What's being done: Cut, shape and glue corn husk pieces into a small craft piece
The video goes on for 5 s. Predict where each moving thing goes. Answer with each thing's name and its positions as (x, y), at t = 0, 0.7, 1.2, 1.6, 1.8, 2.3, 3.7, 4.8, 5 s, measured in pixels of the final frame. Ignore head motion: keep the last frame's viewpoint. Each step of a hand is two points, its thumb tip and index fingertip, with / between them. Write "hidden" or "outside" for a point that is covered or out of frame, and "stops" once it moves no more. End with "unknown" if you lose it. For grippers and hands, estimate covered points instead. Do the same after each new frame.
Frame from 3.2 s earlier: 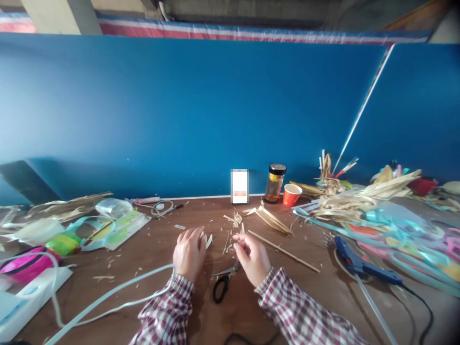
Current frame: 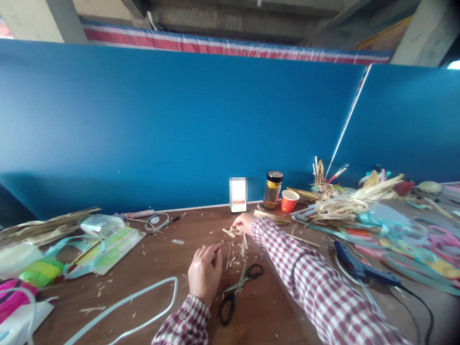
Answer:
corn husk petal: hidden hidden (223, 245) (226, 256) (219, 253) (222, 254) (228, 261) hidden hidden
right hand: (238, 227)/(233, 228) (236, 233)/(237, 235) (228, 250)/(227, 255) (232, 258)/(229, 255) (232, 239)/(233, 240) (232, 237)/(231, 240) (229, 262)/(230, 267) (241, 249)/(240, 241) (238, 235)/(234, 234)

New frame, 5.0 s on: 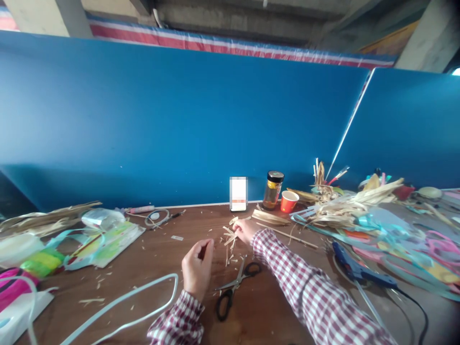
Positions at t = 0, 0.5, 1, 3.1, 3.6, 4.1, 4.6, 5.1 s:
thin corn husk sliver: hidden hidden hidden hidden hidden hidden (221, 244) (211, 247)
left hand: (213, 242)/(214, 243) (213, 243)/(214, 243) (214, 244)/(215, 243) (225, 252)/(225, 248) (227, 253)/(227, 249) (242, 269)/(239, 281) (244, 279)/(237, 288) (241, 276)/(240, 286)
right hand: (237, 233)/(233, 233) (232, 237)/(226, 242) (236, 220)/(229, 221) outside unknown

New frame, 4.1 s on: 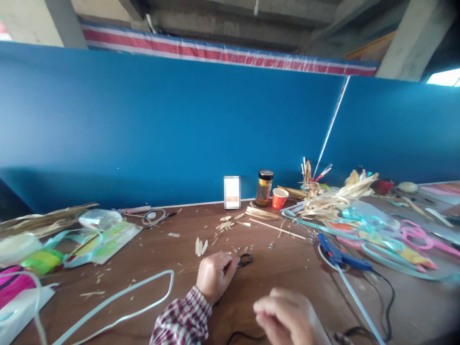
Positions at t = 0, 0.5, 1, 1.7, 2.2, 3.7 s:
thin corn husk sliver: hidden (215, 239) (205, 242) (218, 238) (218, 236) (206, 242)
left hand: (234, 259)/(231, 270) (234, 265)/(229, 275) (232, 263)/(231, 274) (216, 241)/(219, 239) (217, 245)/(220, 244) (198, 241)/(201, 238)

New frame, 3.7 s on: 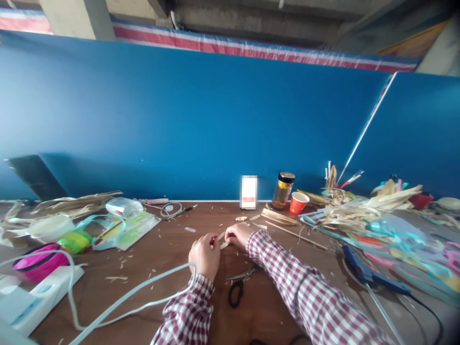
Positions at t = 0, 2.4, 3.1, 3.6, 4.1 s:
blue hot glue gun: (367, 273) (367, 273) (367, 269) (375, 272) (384, 276)
left hand: (216, 238)/(218, 236) (228, 246)/(225, 242) (230, 247)/(228, 244) (231, 248)/(229, 244) (234, 249)/(231, 245)
right hand: (229, 240)/(228, 241) (407, 285)/(405, 282) (402, 289)/(391, 282) unknown

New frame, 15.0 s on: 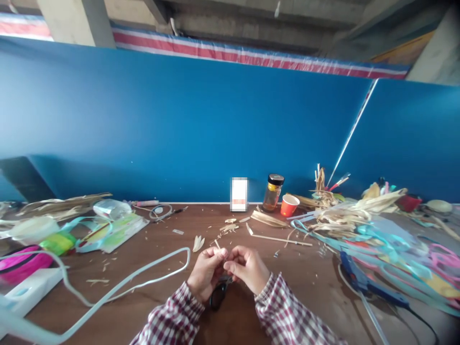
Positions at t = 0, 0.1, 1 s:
narrow corn husk strip: (218, 246) (217, 247) (223, 257)

